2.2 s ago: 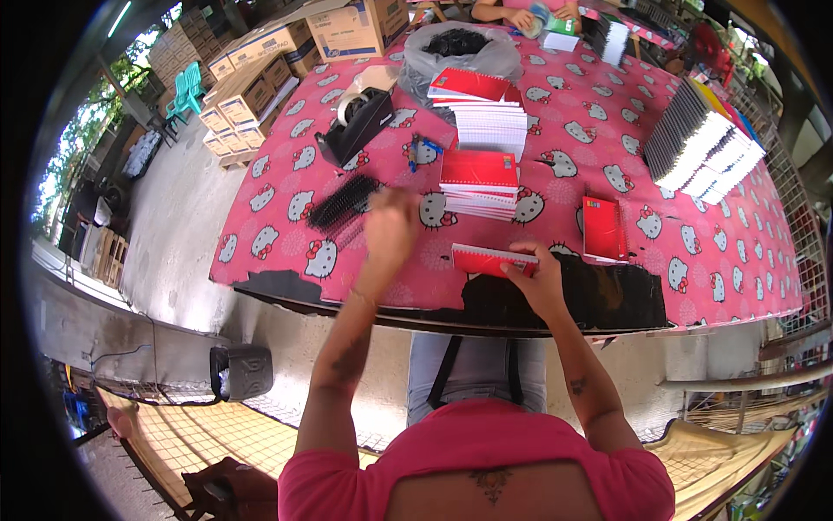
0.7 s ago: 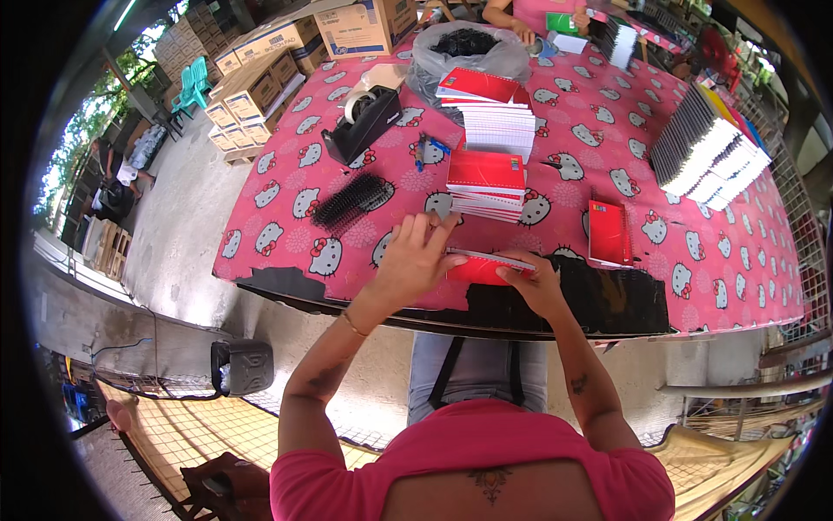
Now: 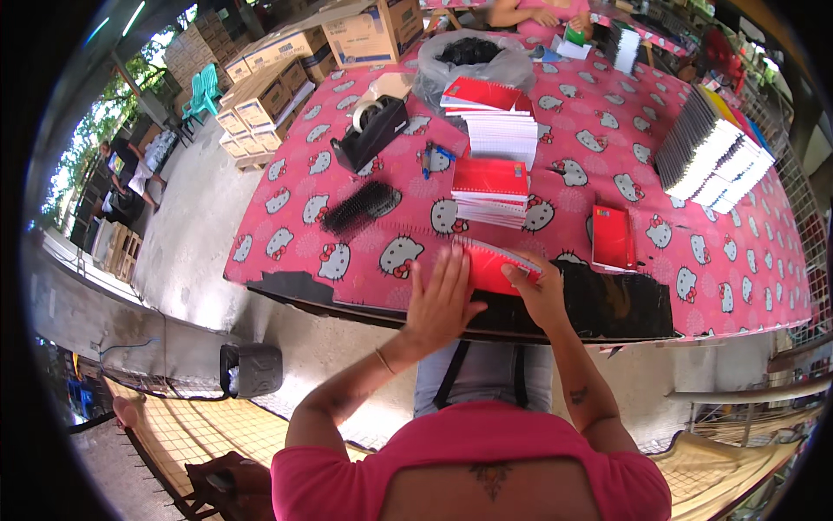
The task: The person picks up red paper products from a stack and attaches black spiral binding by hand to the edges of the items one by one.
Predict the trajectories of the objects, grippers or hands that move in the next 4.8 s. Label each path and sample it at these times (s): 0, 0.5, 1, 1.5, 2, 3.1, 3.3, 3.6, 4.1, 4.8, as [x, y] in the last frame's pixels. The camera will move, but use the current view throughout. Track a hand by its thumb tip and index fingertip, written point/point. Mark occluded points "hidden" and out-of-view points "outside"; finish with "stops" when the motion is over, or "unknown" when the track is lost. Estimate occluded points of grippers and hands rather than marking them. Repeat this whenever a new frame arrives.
red notebook: [496, 267] [499, 273] [493, 275] [497, 281] [498, 282] [494, 279] [479, 278] [472, 282] [501, 281] [509, 289]
black spiral coil: [423, 233] [443, 240] [475, 257] hidden hidden [441, 262] [465, 262] [466, 269] [469, 270] [498, 276]
left hand: [480, 290]/[459, 244] [493, 298]/[465, 246] [474, 272]/[479, 247] [487, 278]/[493, 265] [490, 280]/[491, 267] [508, 306]/[487, 253] [514, 319]/[497, 265] [515, 319]/[501, 265] [506, 286]/[508, 266] [503, 283]/[510, 271]
right hand: [505, 271]/[502, 258] [497, 274]/[494, 258] [496, 277]/[492, 259] [495, 284]/[491, 267] [495, 286]/[490, 269] [498, 280]/[490, 263] [496, 281]/[492, 263] [493, 290]/[489, 267] [493, 291]/[491, 273] [519, 276]/[525, 267]

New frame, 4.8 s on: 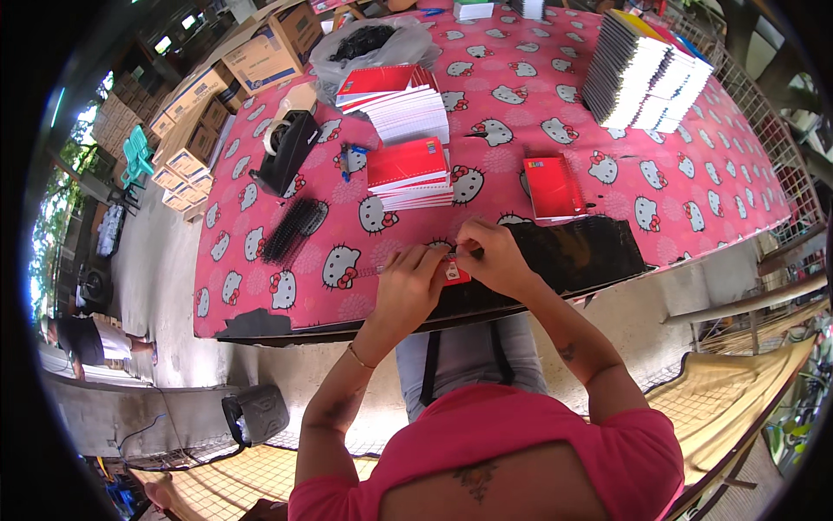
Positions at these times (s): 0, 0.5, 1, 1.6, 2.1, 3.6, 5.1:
red notebook: [450, 271] [552, 178] stops
red notebook: [406, 163] [406, 163] [406, 163] [406, 163] [406, 163] [439, 250] [435, 255]
black spiral coil: [436, 260] [530, 182] stops
left hand: [443, 266]/[446, 252] [425, 232]/[424, 210] [149, 467]/[80, 387] unknown
right hand: [458, 254]/[462, 243] [548, 219]/[551, 189] unknown

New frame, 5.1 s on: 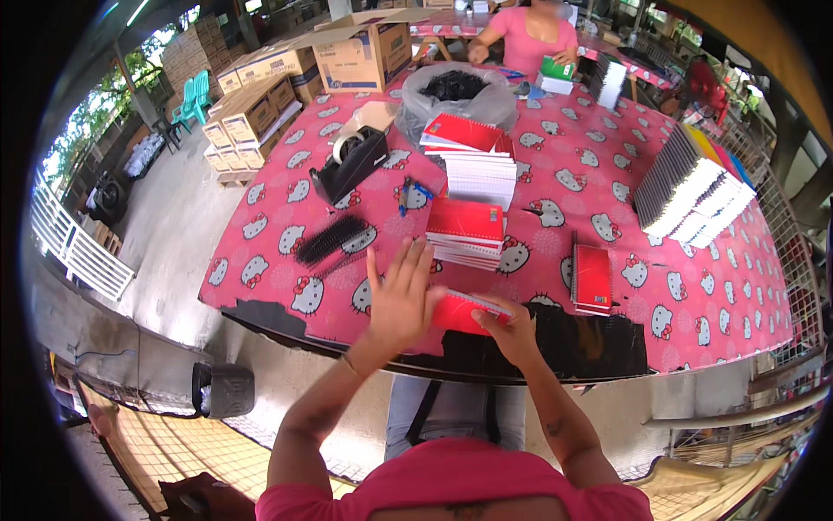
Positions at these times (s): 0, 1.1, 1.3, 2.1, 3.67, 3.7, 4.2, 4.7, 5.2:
red notebook: [466, 313] [471, 315] [469, 317] [471, 314] [468, 305] [469, 305] [462, 302] [463, 288] [457, 294]
black spiral coil: [404, 280] [421, 292] [420, 294] [424, 293] [436, 290] [437, 290] [449, 281] [459, 275] [457, 283]
left hand: [447, 308]/[428, 260] [427, 284]/[424, 293] [430, 293]/[429, 297] [436, 295]/[432, 293] [453, 303]/[450, 293] [454, 302]/[450, 292] [474, 333]/[450, 284] [485, 334]/[471, 285] [484, 342]/[475, 294]
right hand: [476, 315]/[474, 299] [484, 317]/[481, 304] [483, 317]/[479, 303] [483, 316]/[480, 301] [470, 308]/[464, 297] [471, 308]/[465, 296] [466, 303]/[463, 287] [475, 297]/[472, 278] [470, 306]/[466, 290]

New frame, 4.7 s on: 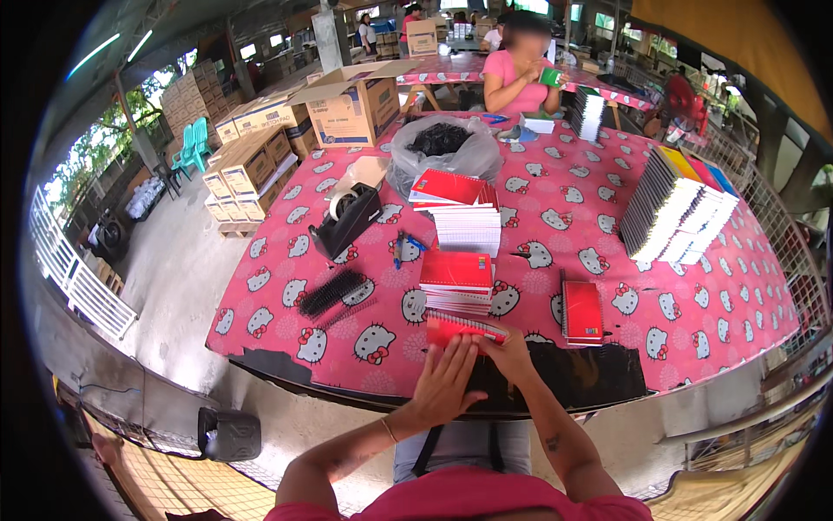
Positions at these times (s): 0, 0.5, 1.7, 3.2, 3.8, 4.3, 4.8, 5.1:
red notebook: [462, 332] [457, 338] [479, 345] [592, 311] stops
red notebook: [456, 270] [456, 270] [456, 270] [482, 344] [481, 342] [481, 346] [477, 350] [483, 343]
black spiral coil: [458, 320] [457, 327] [481, 336] [573, 309] stops
black spiral coil: hidden hidden hidden [348, 300] [421, 327] [426, 330] [434, 333] [446, 314]
left hand: [486, 374]/[470, 328] [485, 381]/[474, 337] [478, 341]/[479, 331] [374, 298]/[372, 289] [437, 335]/[436, 325] [439, 337]/[435, 326] [449, 342]/[449, 324] [475, 365]/[453, 324]
right hand: [475, 339]/[472, 322] [472, 348]/[467, 334] [497, 342]/[495, 332] [493, 343]/[500, 330] [488, 345]/[485, 334] stops

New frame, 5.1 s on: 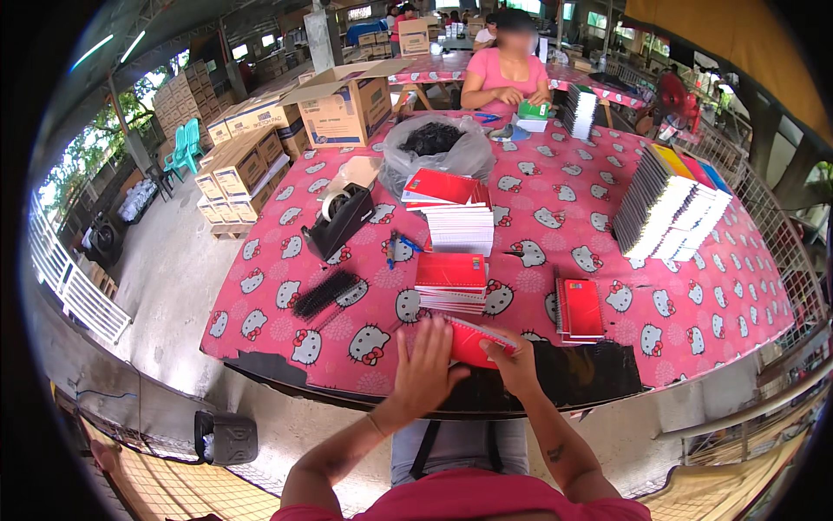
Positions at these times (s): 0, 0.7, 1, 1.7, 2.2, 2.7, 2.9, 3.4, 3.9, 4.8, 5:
red notebook: [474, 343] [473, 344] [465, 347] [469, 349] [465, 355] [459, 349] [459, 346] [465, 343] [470, 344] [475, 354] [487, 352]
black spiral coil: [436, 315] [435, 322] [444, 333] [444, 332] [445, 345] [424, 332] [436, 335] [438, 336] [441, 337] [470, 339] [481, 342]
left hand: [466, 365]/[443, 325] [473, 351]/[441, 302] [449, 345]/[447, 320] [480, 352]/[446, 305] [455, 356]/[454, 344] [473, 371]/[454, 331] [473, 360]/[442, 313] [483, 371]/[463, 321] [475, 359]/[470, 327] [470, 353]/[477, 341] [485, 348]/[499, 332]
right hand: [480, 347]/[478, 334] [470, 346]/[465, 332] [468, 349]/[463, 334] [461, 351]/[455, 337] [459, 359]/[454, 346] [460, 355]/[453, 343] [455, 351]/[449, 337] [461, 350]/[455, 335] [460, 352]/[455, 337] [487, 342]/[486, 330] [494, 348]/[492, 325]

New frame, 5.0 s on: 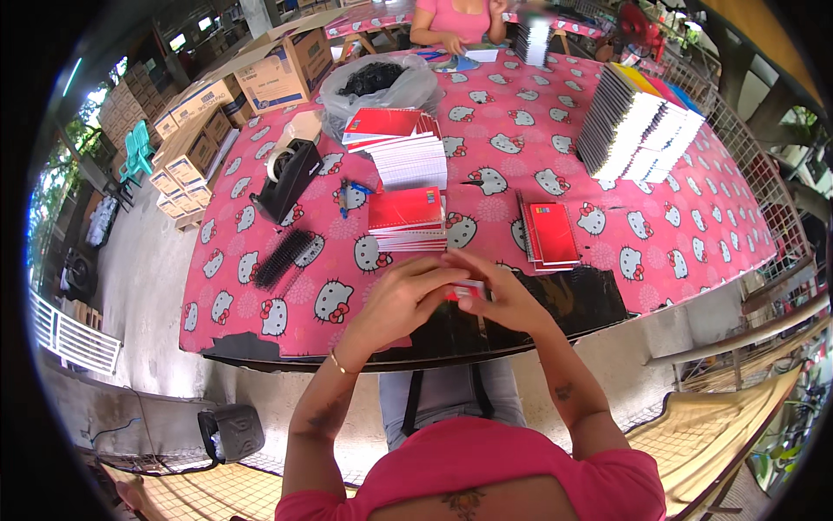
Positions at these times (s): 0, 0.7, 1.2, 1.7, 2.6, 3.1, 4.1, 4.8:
red notebook: [454, 290] [557, 231] stops
red notebook: [405, 207] [457, 293] [440, 290] [440, 299] [440, 298] [431, 298] [431, 288] [435, 307]
black spiral coil: [445, 280] [537, 230] stops
black spiral coil: hidden hidden [358, 287] [380, 292] [388, 277] [387, 274] [402, 284] [392, 299]
left hand: [450, 286]/[462, 267] [426, 285]/[431, 266] [364, 286]/[363, 277] [392, 299]/[387, 285] [408, 288]/[396, 270] [437, 321]/[398, 276] [421, 292]/[406, 281] [429, 303]/[415, 297]
right hand: [461, 284]/[456, 260] [462, 295]/[468, 265] [449, 294]/[448, 279] [448, 302]/[444, 290] [444, 300]/[442, 286] [437, 298]/[435, 284] [449, 290]/[448, 251] [643, 487]/[724, 329]

